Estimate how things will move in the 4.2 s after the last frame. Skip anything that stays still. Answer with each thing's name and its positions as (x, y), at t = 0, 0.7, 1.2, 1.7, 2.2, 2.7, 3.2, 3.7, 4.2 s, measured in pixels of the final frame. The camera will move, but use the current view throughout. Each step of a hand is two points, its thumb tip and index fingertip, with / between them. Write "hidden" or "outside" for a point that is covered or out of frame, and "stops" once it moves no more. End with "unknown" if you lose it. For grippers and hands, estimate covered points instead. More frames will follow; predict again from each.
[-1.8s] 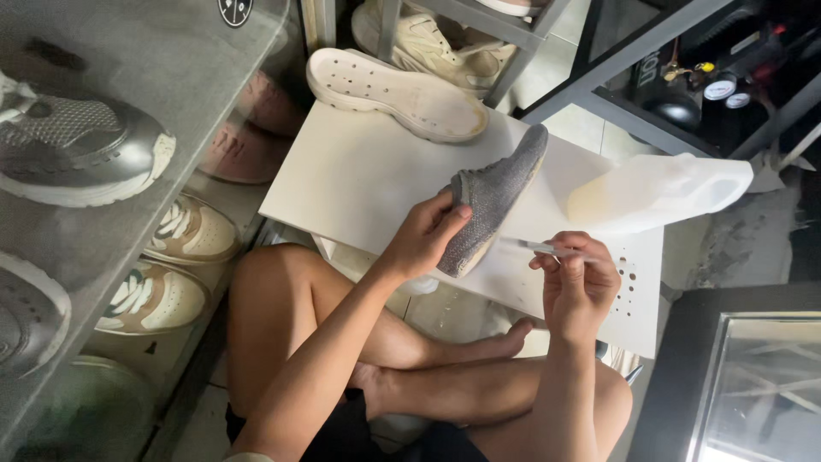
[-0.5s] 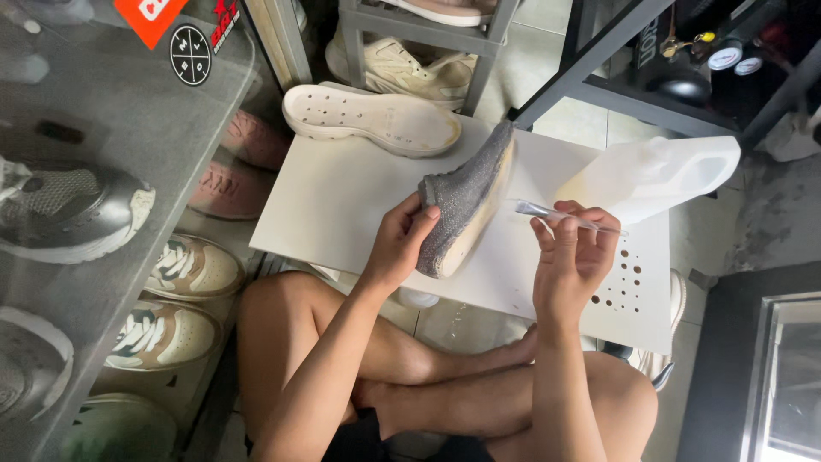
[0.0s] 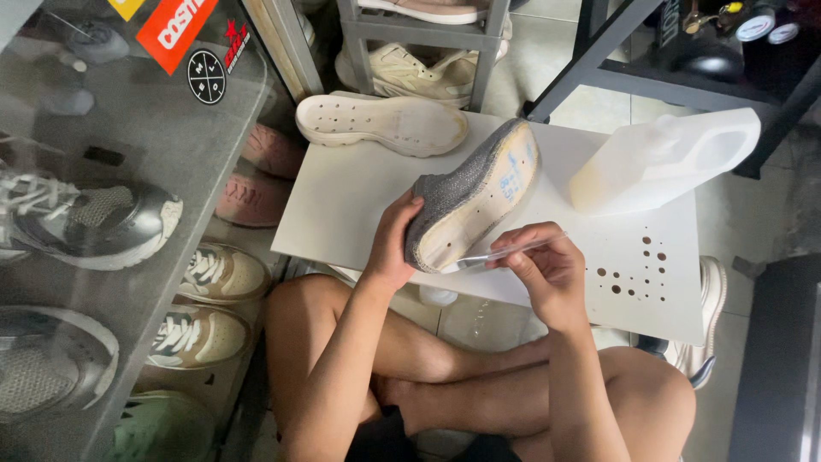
gray knit shoe upper: (472, 196) (480, 196) (478, 201) (496, 212) (505, 221) (489, 203) (492, 201) (489, 179) (477, 179)
small clear-handled brush: (498, 254) (506, 260) (540, 265) (537, 275) (564, 270) (526, 311) (537, 275) (575, 277) (545, 278)
left hand: (423, 200)/(441, 186) (426, 191)/(432, 195) (420, 194)/(432, 198) (436, 216)/(451, 212) (450, 231)/(460, 223) (442, 223)/(448, 216) (450, 240)/(454, 230) (463, 236)/(469, 194) (465, 232)/(469, 185)
right hand: (510, 260)/(516, 251) (499, 274)/(514, 261) (528, 276)/(532, 274) (544, 292)/(546, 282) (563, 292)/(557, 294) (523, 323)/(525, 315) (540, 298)/(537, 295) (582, 298)/(596, 297) (553, 296)/(564, 299)

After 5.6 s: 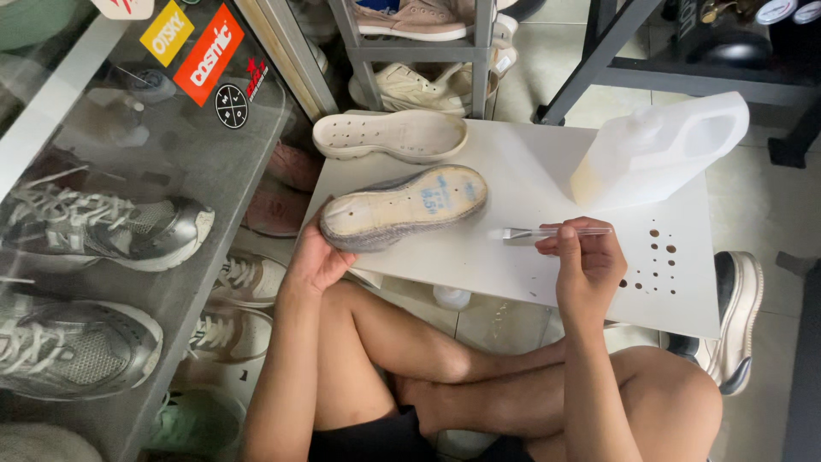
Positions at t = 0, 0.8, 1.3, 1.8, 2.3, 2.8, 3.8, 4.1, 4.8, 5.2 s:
gray knit shoe upper: (404, 208) (367, 188) stops
small clear-handled brush: (549, 232) (541, 235) (542, 235) (541, 234) (547, 233) (541, 235) (541, 246) stops
left hand: (337, 200)/(359, 203) (323, 215)/(267, 199) (440, 271)/(445, 272) (411, 229)/(411, 232) (405, 233)/(410, 233) (407, 253)/(414, 257) outside/(705, 453) outside outside outside
right hand: (567, 232)/(566, 235) (558, 232)/(553, 236) (556, 231)/(553, 236) (556, 232)/(552, 235) (560, 229)/(555, 234) (555, 229)/(552, 234) (551, 238)/(548, 240) (551, 239)/(547, 242) (542, 253)/(537, 247) (545, 247)/(537, 244)

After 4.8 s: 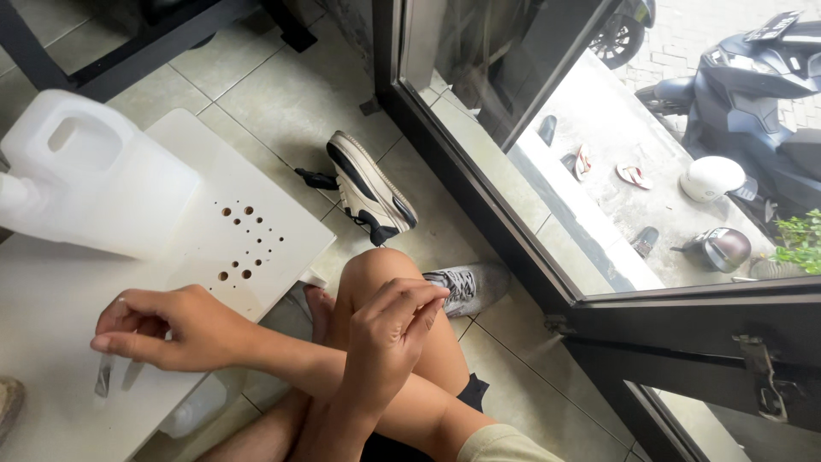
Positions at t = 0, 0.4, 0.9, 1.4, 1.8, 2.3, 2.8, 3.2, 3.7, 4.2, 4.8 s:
small clear-handled brush: (109, 353) (112, 347) (111, 349) (111, 356) (102, 328) (109, 342) (99, 339) (105, 344) (106, 339) (232, 279) (53, 387)
white perforated shoe sole: outside outside outside outside outside outside outside outside outside (124, 303) (20, 361)
left hand: (440, 305)/(446, 297) (441, 297)/(452, 293) (450, 331)/(477, 283) (366, 395)/(361, 400) outside outside outside outside outside (152, 381)/(141, 341) outside/(34, 353)
right hand: (105, 357)/(108, 349) (104, 347)/(111, 342) (102, 342)/(101, 334) (95, 331)/(97, 326) (102, 313)/(107, 312) (107, 326)/(113, 330) (102, 326)/(108, 330) (106, 327)/(112, 331) (113, 318)/(116, 321) (258, 250)/(251, 259) (63, 334)/(79, 360)

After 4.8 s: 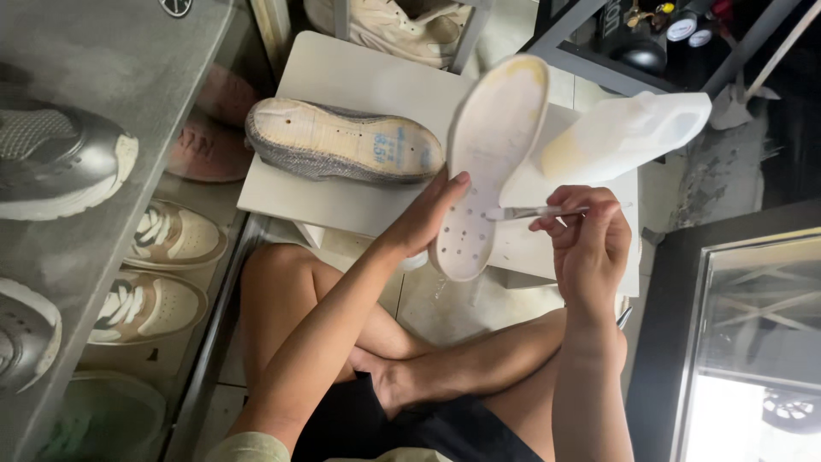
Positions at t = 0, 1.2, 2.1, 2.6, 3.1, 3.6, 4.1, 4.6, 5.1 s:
small clear-handled brush: (541, 212) (529, 243) (580, 170) (570, 189) (563, 232) (510, 247) (523, 227) (524, 230) (584, 215)
white perforated shoe sole: (491, 167) (496, 174) (490, 178) (492, 199) (491, 189) stops
left hand: (473, 179)/(477, 164) (467, 174)/(479, 150) (457, 174)/(501, 181) (482, 182)/(478, 190) (519, 247)/(522, 230) (512, 234)/(519, 234) (539, 264)/(539, 253) (524, 257)/(520, 255) (417, 212)/(427, 210)
right hand: (618, 211)/(570, 217) (531, 248)/(517, 256) (600, 170)/(607, 168) (598, 193)/(599, 189) (589, 252)/(595, 252) (527, 284)/(519, 273) (532, 273)/(521, 268) (533, 271)/(501, 283) (581, 258)/(547, 265)

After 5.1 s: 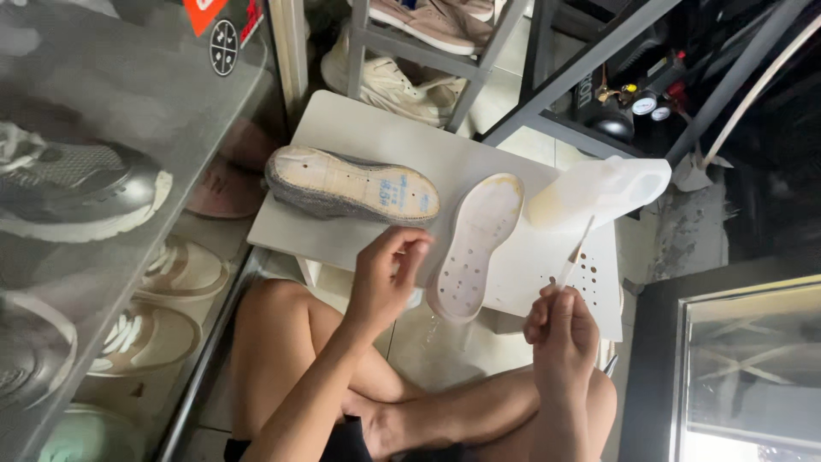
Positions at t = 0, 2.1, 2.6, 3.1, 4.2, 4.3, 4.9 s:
small clear-handled brush: (572, 261) (555, 232) (559, 231) (557, 232) (551, 230) (550, 232) (559, 238)
translucent white plastic jug: (413, 298) (413, 298) (413, 298) (413, 298) (460, 324) (457, 336) (556, 402)
right hand: (571, 300)/(540, 306) (547, 262)/(537, 260) (548, 261)/(538, 261) (547, 260)/(541, 262) (545, 261)/(537, 261) (544, 261)/(537, 260) (570, 272)/(557, 264)

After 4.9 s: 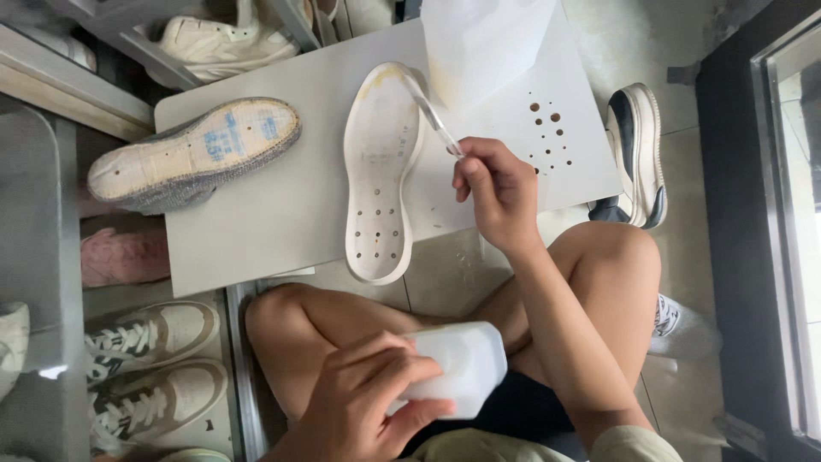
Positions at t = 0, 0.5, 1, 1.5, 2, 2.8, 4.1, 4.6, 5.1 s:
small clear-handled brush: (440, 128) (590, 60) (616, 59) (599, 63) (592, 69) (588, 76) (582, 85) stops
translucent white plastic jug: (449, 370) (507, 188) (528, 129) (518, 128) (515, 125) (514, 128) (515, 139) (515, 150) (515, 150)
small white jug cap: hidden hidden (469, 129) (464, 134) (465, 131) (464, 131) (463, 141) (447, 146) (438, 113)
left hand: (454, 408)/(435, 376) (539, 170)/(491, 158) (496, 138)/(491, 79) (467, 155)/(468, 141) (467, 141)/(461, 145) (463, 137)/(456, 148) (469, 149)/(457, 150) (465, 150)/(461, 158) (410, 83)/(426, 117)
right hand: (473, 164)/(458, 161) (599, 109)/(580, 109) (604, 110)/(593, 108) (593, 109)/(581, 107) (588, 114)/(577, 112) (588, 116)/(575, 114) (586, 123)/(574, 120) (587, 130)/(574, 126) (583, 129)/(570, 126)

